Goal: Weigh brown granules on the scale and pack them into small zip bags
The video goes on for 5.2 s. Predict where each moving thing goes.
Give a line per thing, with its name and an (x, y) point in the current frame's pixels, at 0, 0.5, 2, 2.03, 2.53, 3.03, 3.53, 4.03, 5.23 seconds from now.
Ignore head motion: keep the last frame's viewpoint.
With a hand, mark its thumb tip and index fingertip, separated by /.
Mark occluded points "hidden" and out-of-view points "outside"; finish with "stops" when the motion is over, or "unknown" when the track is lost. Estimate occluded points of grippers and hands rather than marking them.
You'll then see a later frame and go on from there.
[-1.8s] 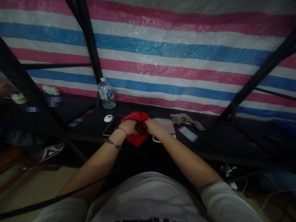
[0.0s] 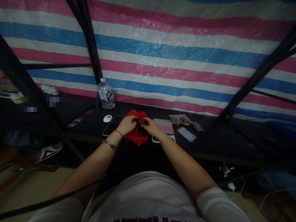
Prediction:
small clear plastic cup: (143, 123) (143, 124) (149, 121) (151, 121) (162, 126) stops
small clear zip bag: hidden hidden hidden hidden hidden hidden (184, 119) (163, 139) (158, 137)
left hand: (135, 122)/(140, 120) (140, 122)/(141, 122) (140, 120)/(142, 120) (140, 121)/(142, 121) (143, 124)/(143, 125) (150, 127)/(147, 131) (150, 125)/(147, 129) (161, 139)/(159, 142) (155, 135)/(156, 137)
right hand: (142, 126)/(140, 119) (141, 127)/(139, 119) (147, 126)/(148, 120) (149, 125)/(150, 119) (169, 124)/(171, 119) (181, 133)/(180, 132) (189, 123)/(186, 122) (162, 135)/(160, 136) (161, 135)/(160, 139)

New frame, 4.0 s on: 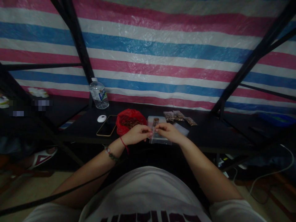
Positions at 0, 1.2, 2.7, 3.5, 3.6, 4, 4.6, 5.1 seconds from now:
small clear plastic cup: (156, 122) (156, 122) (156, 122) (156, 122) (156, 122) (146, 119) (140, 118) (159, 121)
small clear zip bag: (156, 134) (152, 133) (162, 114) (143, 125) (137, 120) (128, 117) (128, 117) (137, 121)
left hand: (154, 135)/(152, 138) (149, 131)/(150, 134) (140, 135)/(139, 128) (146, 128)/(145, 121) (140, 123)/(138, 118) (131, 121)/(129, 115) (131, 120)/(130, 116) (143, 127)/(138, 117)
right hand: (156, 131)/(154, 132) (154, 131)/(154, 135) (168, 118)/(167, 115) (158, 120)/(156, 116) (157, 121)/(160, 113) (145, 122)/(143, 115) (140, 122)/(139, 115) (157, 122)/(159, 118)

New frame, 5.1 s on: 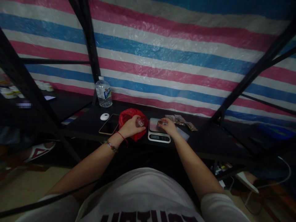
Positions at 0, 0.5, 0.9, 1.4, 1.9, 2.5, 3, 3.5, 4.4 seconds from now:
small clear zip bag: (140, 122) (147, 127) (154, 133) (156, 126) (152, 134) (143, 124) (138, 126) (140, 122) (148, 128)
left hand: (145, 128)/(141, 118) (152, 133)/(149, 125) (157, 139)/(157, 128) (150, 127)/(149, 120) (154, 143)/(156, 126) (148, 129)/(146, 120) (142, 129)/(137, 125) (143, 125)/(140, 117) (153, 134)/(150, 126)
right hand: (159, 125)/(161, 120) (161, 126)/(157, 126) (157, 135)/(153, 134) (161, 129)/(157, 125) (153, 136)/(151, 132) (169, 122)/(166, 120) (174, 130)/(173, 125) (160, 127)/(162, 119) (154, 130)/(152, 122)

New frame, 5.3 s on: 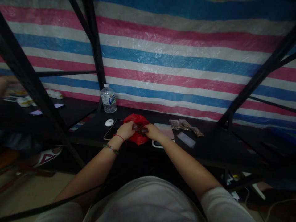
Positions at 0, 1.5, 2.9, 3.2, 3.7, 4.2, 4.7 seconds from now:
small clear plastic cup: (144, 130) (143, 126) (166, 129) stops
small clear zip bag: (135, 127) (131, 124) (154, 141) (157, 140) (160, 138) (156, 141) (142, 131)
left hand: (135, 129)/(135, 127) (136, 128)/(136, 125) (159, 146)/(156, 139) (155, 143)/(156, 135) (151, 133)/(151, 134) (162, 148)/(162, 134) (140, 121)/(148, 124)
right hand: (146, 133)/(142, 133) (143, 130)/(142, 124) (155, 141)/(153, 144) (163, 143)/(158, 142) (165, 144)/(160, 138) (159, 141)/(156, 139) (172, 128)/(170, 126)

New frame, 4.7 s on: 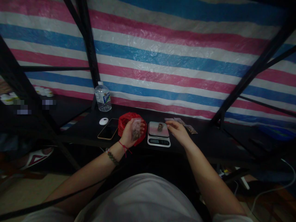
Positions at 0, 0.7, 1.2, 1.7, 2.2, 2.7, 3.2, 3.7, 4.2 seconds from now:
small clear zip bag: (136, 129) (139, 129) (148, 134) (148, 134) (142, 133) (141, 136) (150, 134) (156, 132) (156, 128)
left hand: (135, 119)/(143, 122) (143, 126)/(143, 123) (153, 140)/(151, 133) (153, 140)/(152, 133) (143, 126)/(147, 127) (140, 123)/(152, 130) (146, 128)/(154, 137) (153, 141)/(153, 137) (152, 135)/(152, 130)
right hand: (167, 126)/(165, 124) (160, 126)/(161, 122) (154, 135)/(156, 128) (156, 136)/(156, 123) (161, 130)/(161, 125) (159, 128)/(161, 121) (157, 131)/(157, 131) (159, 128)/(160, 126) (161, 125)/(161, 125)

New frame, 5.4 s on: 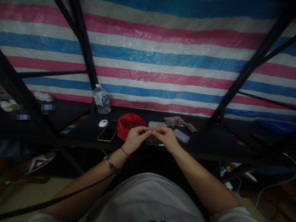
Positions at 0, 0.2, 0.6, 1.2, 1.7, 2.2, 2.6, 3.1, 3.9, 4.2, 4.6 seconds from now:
small clear plastic cup: (159, 128) (159, 128) (159, 128) (159, 128) (159, 128) (159, 128) (161, 128) (160, 128) (144, 129) (141, 129) (138, 129)
small clear zip bag: (152, 138) (152, 137) (152, 138) (154, 135) (164, 118) (193, 129) (189, 128) stops
left hand: (152, 132)/(152, 132) (152, 132)/(152, 132) (151, 133)/(151, 134) (148, 129)/(147, 130) (144, 124)/(144, 121) (131, 131)/(136, 131) (134, 131)/(136, 128) (142, 128)/(138, 126) (140, 134)/(138, 129) (134, 136)/(132, 131) (133, 133)/(134, 132)
right hand: (152, 133)/(152, 132) (152, 133)/(152, 132) (151, 133)/(152, 134) (158, 128)/(158, 130) (168, 125)/(168, 120) (192, 125)/(196, 123) (161, 130)/(161, 124) (159, 129)/(159, 123) (145, 132)/(141, 129) (143, 130)/(141, 131) (139, 132)/(136, 131)

